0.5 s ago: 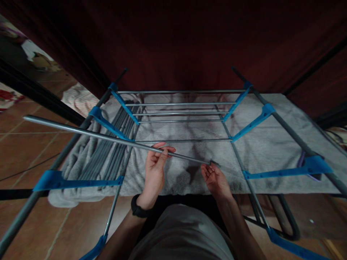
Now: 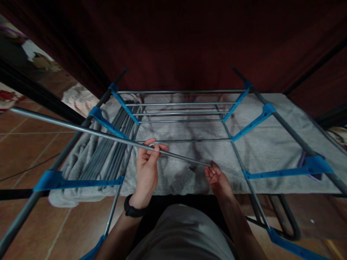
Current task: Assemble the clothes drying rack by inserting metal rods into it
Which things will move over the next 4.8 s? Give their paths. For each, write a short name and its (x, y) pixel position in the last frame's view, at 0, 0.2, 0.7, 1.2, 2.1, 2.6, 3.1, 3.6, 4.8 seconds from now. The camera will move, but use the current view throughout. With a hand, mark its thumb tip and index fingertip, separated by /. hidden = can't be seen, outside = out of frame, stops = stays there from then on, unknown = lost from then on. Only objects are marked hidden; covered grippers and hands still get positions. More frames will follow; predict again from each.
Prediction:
gray metal rod: (140, 145) (145, 147) (147, 151) (148, 150) (149, 149) (149, 147) (147, 146) (137, 141) (131, 116)
left hand: (159, 146)/(154, 141) (142, 142)/(143, 138) (104, 140)/(118, 133) (125, 141)/(137, 139) (149, 143)/(144, 141) (162, 148)/(155, 143) (168, 150)/(161, 145) (175, 153)/(169, 147) (187, 164)/(182, 157)
right hand: (212, 165)/(213, 164) (214, 166)/(216, 165) (215, 166)/(217, 164) (215, 165)/(216, 165) (215, 165)/(216, 164) (215, 166)/(216, 165) (216, 165)/(214, 164) (208, 167)/(207, 167) (192, 174)/(189, 174)

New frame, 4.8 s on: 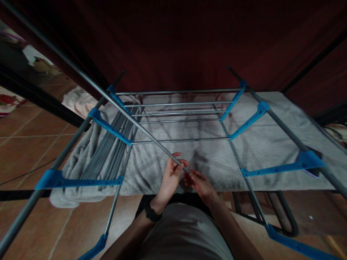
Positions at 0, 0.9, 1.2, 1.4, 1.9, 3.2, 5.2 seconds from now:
gray metal rod: (129, 116) (166, 101) (188, 108) (193, 124) (192, 145) (182, 152) (155, 152)
left hand: (184, 163)/(180, 156) (174, 167)/(172, 163) (157, 167)/(158, 168) (151, 169)/(154, 168) (145, 175)/(150, 168) (135, 147)/(131, 146) (136, 144)/(136, 143)
right hand: (190, 173)/(187, 173) (199, 166)/(198, 166) (203, 164)/(203, 162) (204, 162)/(204, 161) (210, 156)/(212, 153) (223, 158)/(225, 157) unknown

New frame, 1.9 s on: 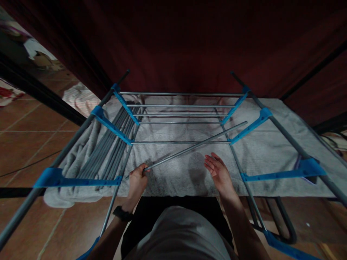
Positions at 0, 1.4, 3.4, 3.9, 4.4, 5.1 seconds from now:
gray metal rod: (192, 147) (182, 154) (157, 153) (151, 151) (153, 149) (130, 135)
left hand: (144, 176)/(150, 169) (136, 147)/(132, 146) (139, 145)/(138, 143) (146, 146)/(144, 142) (155, 147)/(153, 143) (157, 149)/(156, 146)
right hand: (211, 160)/(213, 156) (223, 162)/(225, 161) unknown

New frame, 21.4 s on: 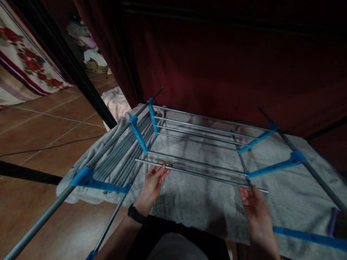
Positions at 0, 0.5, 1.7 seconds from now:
gray metal rod: (199, 175) (190, 171) (199, 160)
left hand: (166, 167)/(161, 165) (160, 165)/(155, 168) unknown
right hand: (251, 187)/(251, 189) (250, 181)/(251, 186) (270, 157)/(270, 162)

